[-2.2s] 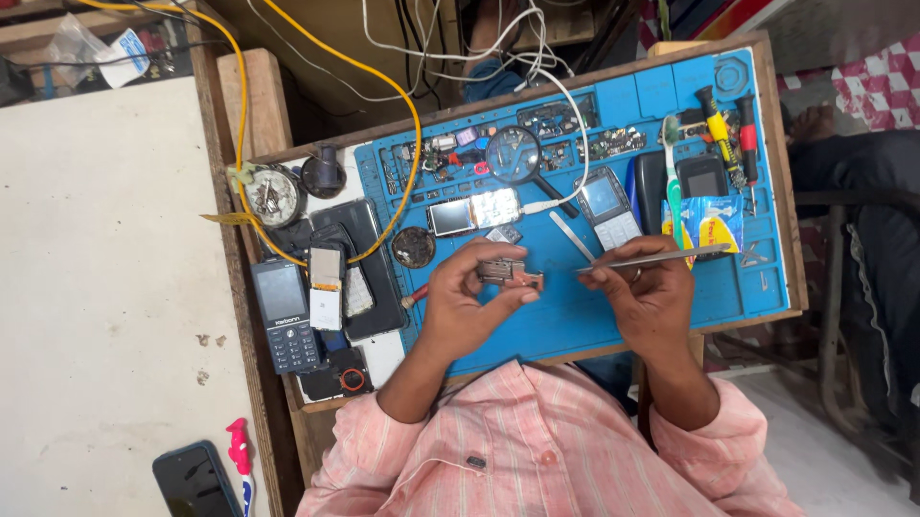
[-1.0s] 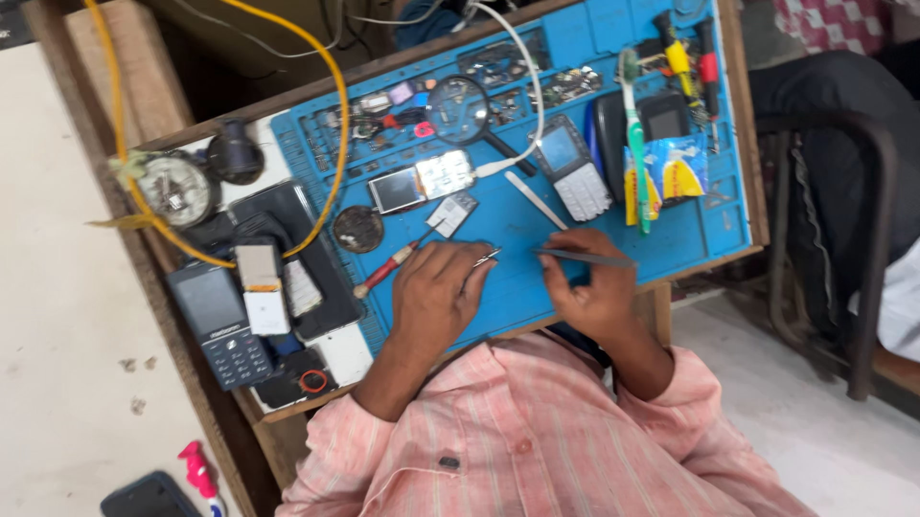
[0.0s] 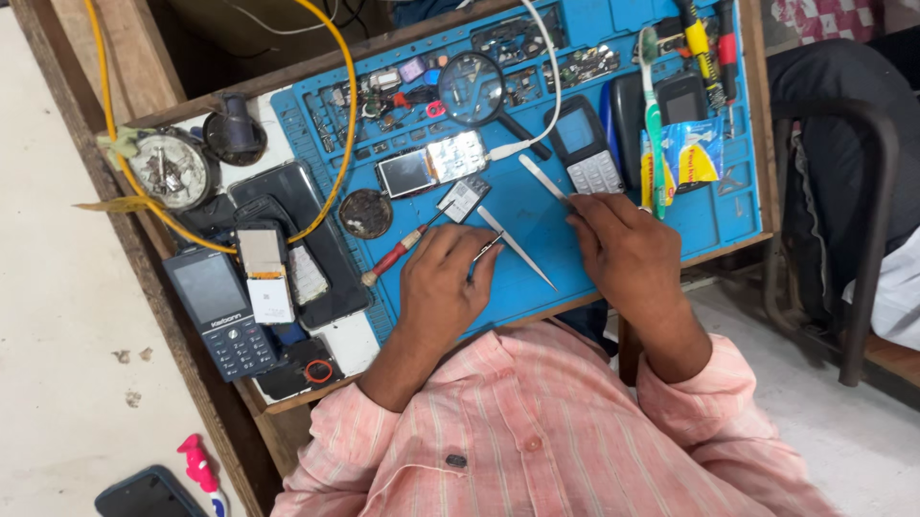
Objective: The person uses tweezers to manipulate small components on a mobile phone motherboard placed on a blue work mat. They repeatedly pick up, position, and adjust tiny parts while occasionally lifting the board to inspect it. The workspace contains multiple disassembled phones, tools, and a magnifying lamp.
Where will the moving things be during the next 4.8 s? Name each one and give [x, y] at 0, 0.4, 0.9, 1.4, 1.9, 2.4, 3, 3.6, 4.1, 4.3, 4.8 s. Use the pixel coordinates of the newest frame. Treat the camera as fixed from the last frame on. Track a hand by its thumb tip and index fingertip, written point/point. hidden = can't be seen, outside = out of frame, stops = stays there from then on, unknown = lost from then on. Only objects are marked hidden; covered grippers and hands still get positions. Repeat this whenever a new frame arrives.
flat thin metal blade tool: [549, 184] [554, 176] [556, 183] [614, 193] [594, 216] [576, 217] [590, 213] [545, 233] [535, 238] [534, 241] [518, 259]
left hand: [496, 248]/[491, 239] [494, 248]/[492, 235] [496, 246]/[490, 230] [499, 256]/[494, 234] [496, 252]/[494, 231] [501, 251]/[501, 233] [492, 248]/[485, 232] [477, 252]/[477, 243] [476, 252]/[478, 244] [476, 251]/[477, 244] [468, 258]/[475, 250]
right hand: [569, 218]/[570, 197] [565, 210]/[571, 190] [569, 198]/[578, 196] [602, 202]/[617, 190] [574, 219]/[596, 206] [569, 212]/[581, 202] [549, 212]/[571, 197] [522, 230]/[529, 227] [519, 234]/[523, 230] [519, 232]/[524, 230] [514, 230]/[515, 235]

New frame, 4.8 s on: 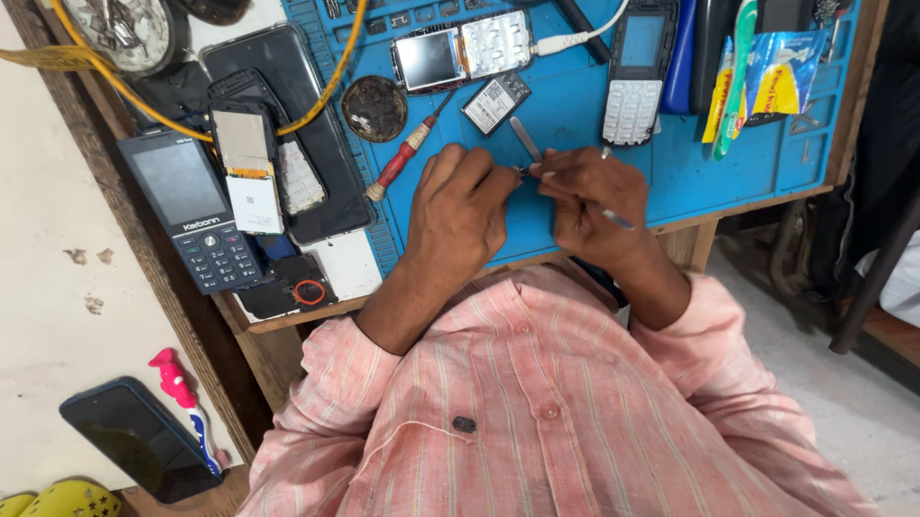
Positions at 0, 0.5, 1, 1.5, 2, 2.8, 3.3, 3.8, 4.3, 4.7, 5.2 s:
small phone circuit board: [520, 172] [520, 176] [520, 175] [525, 168] [526, 171] [526, 166] [527, 167] [527, 166] [476, 172] [480, 160] [474, 107]
flat thin metal blade tool: [589, 203] [618, 186] [616, 186] [611, 191] [611, 187] [636, 171] [631, 180] [633, 179] [653, 95] [635, 101] [668, 72]
left hand: [502, 190]/[513, 181] [507, 186]/[512, 184] [511, 185]/[515, 183] [507, 191]/[520, 178] [514, 183]/[523, 166] [517, 177]/[521, 171] [517, 175]/[522, 167] [517, 177]/[525, 167] [511, 174]/[502, 153] [499, 166]/[496, 140] [509, 113]/[505, 74]
right hand: [562, 163]/[564, 170] [572, 178]/[583, 171] [567, 172]/[580, 169] [565, 169]/[571, 173] [564, 165]/[570, 166] [568, 163]/[581, 160] [565, 159]/[577, 163] [575, 161]/[584, 159] [617, 148]/[640, 118] [614, 157]/[637, 133] [590, 162]/[598, 148]

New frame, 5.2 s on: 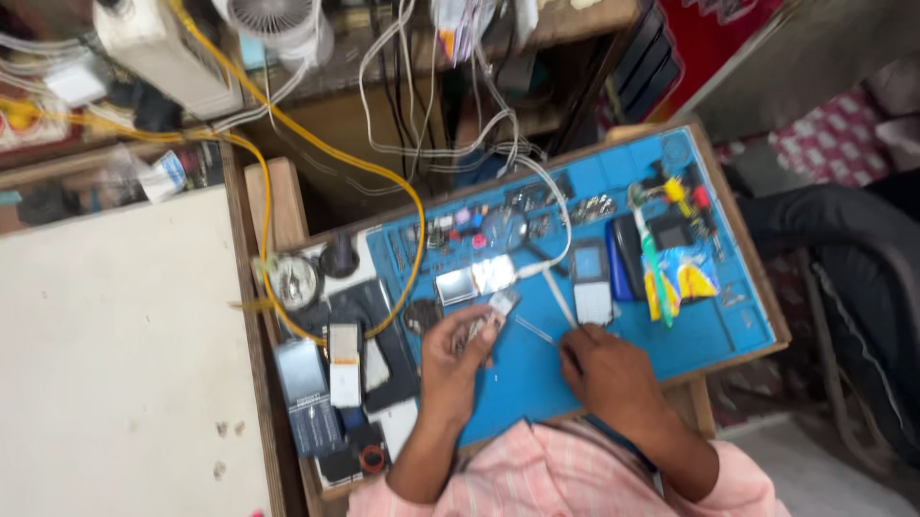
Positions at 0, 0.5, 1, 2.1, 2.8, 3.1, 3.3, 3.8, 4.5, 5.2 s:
small phone circuit board: [474, 330] [477, 330] [493, 336] [484, 314] [489, 321] [498, 327] [507, 330] [501, 320] [489, 312] [485, 316]
pointed metal tweezers: [538, 332] [606, 317] [610, 317] [570, 342] [551, 325] [557, 332] [564, 346] hidden hidden [577, 357]
left hand: [493, 331]/[491, 312] [489, 324]/[487, 311] [506, 334]/[500, 316] [502, 315]/[491, 293] [509, 321]/[511, 316] [521, 330]/[519, 323] [531, 341]/[520, 322] [524, 336]/[521, 308] [517, 325]/[511, 298] [503, 324]/[492, 284]
right hand: [562, 357]/[565, 348] [578, 327]/[573, 298] [569, 318]/[568, 302] [550, 349]/[555, 339] [552, 344]/[567, 323] [547, 348]/[553, 321] [536, 353]/[535, 332] [521, 367]/[515, 347] [492, 358]/[496, 347] [564, 302]/[595, 301]

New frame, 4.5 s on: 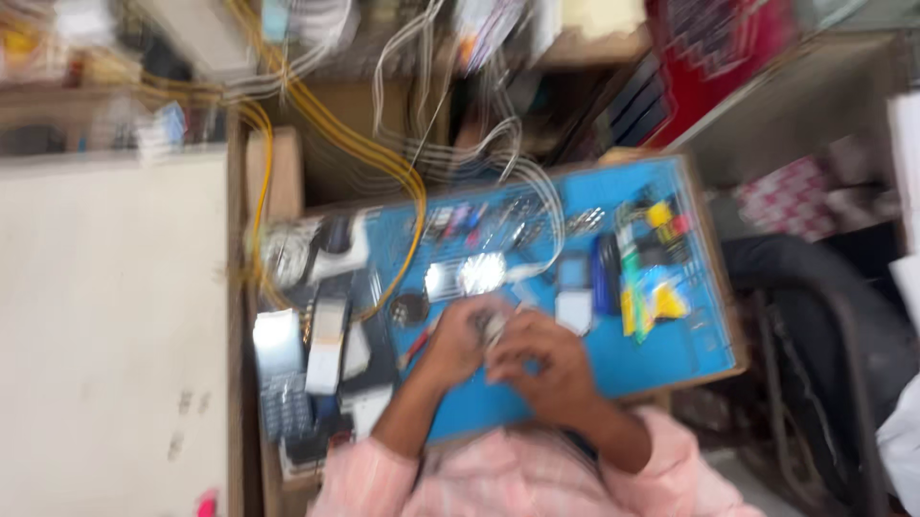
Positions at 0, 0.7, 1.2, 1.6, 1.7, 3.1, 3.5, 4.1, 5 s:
small phone circuit board: [489, 327] [485, 330] [499, 329] [508, 335] [511, 336] [486, 315] [488, 312] [498, 317] [519, 317]
pointed metal tweezers: hidden [578, 373] [578, 373] [578, 373] [578, 373] [548, 337] [588, 342] [615, 327] [622, 308]
left hand: [514, 344]/[511, 316] [501, 340]/[496, 300] [522, 344]/[514, 302] [528, 349]/[524, 310] [528, 348]/[524, 310] [494, 316]/[486, 297] [505, 315]/[500, 297] [517, 317]/[515, 305] [525, 320]/[526, 301]
right hand: [492, 368]/[499, 357] [573, 318]/[602, 321] [719, 421]/[747, 425] [746, 384]/[762, 359] [724, 429]/[735, 407] [553, 353]/[556, 342] [588, 338]/[592, 332] [618, 336]/[611, 304] [577, 308]/[593, 289]

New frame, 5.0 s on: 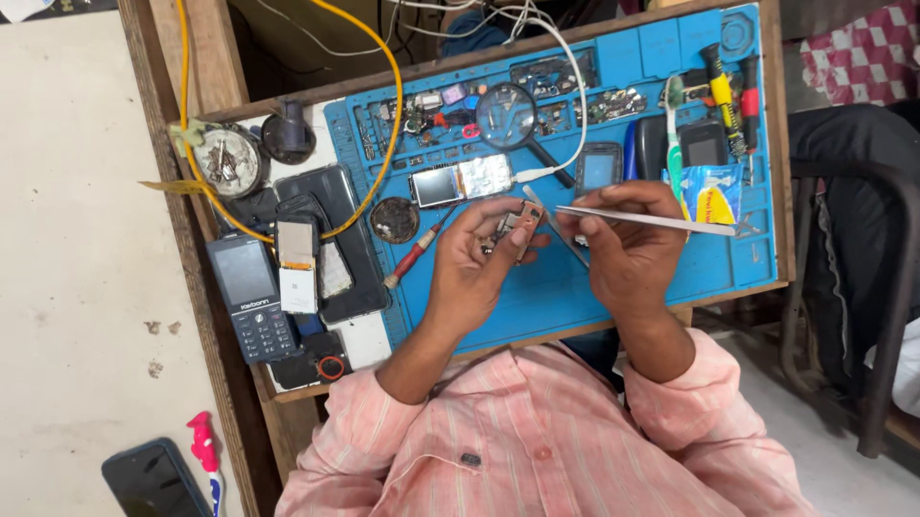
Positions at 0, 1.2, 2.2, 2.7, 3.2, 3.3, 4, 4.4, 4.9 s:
small phone circuit board: [513, 230] [522, 237] [523, 242] [519, 243] [519, 244] [520, 243] [513, 251] [504, 264] [498, 271]
pointed metal tweezers: [645, 220] [629, 222] [626, 229] [630, 230] [633, 232] [634, 231] [638, 240] [587, 267] [574, 262]
left hand: [521, 235]/[522, 207] [509, 234]/[525, 201] [510, 236]/[526, 209] [526, 243]/[529, 213] [527, 245]/[531, 211] [527, 244]/[530, 209] [525, 253]/[521, 223] [507, 269]/[507, 251] [506, 271]/[501, 258]
right hand: [589, 219]/[612, 195] [584, 224]/[594, 209] [579, 227]/[587, 215] [585, 228]/[594, 214] [583, 228]/[594, 214] [583, 229]/[595, 215] [573, 237]/[602, 218] [544, 268]/[553, 257] [530, 262]/[540, 253]

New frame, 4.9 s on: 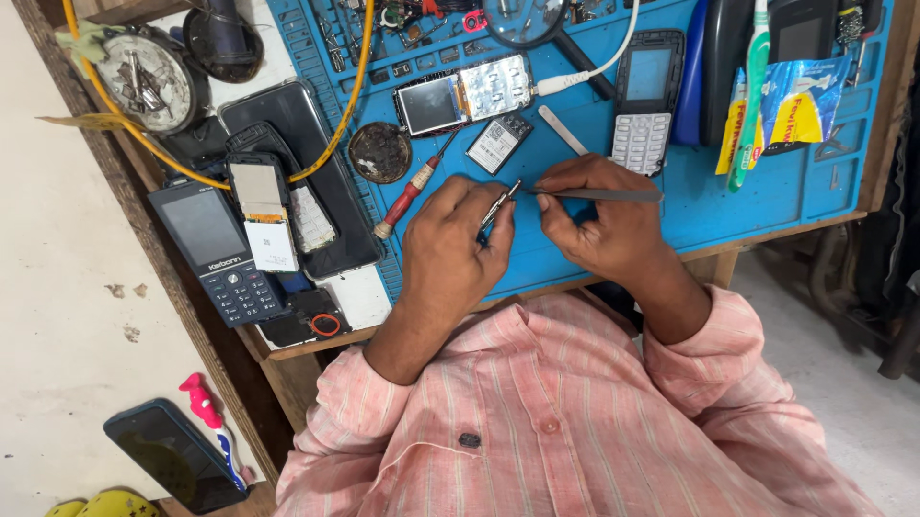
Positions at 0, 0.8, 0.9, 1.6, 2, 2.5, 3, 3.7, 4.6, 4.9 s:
pointed metal tweezers: [595, 194] [584, 186] [583, 179] [578, 199] [581, 203] [572, 200] [570, 220] [588, 205] [586, 173] [581, 175]

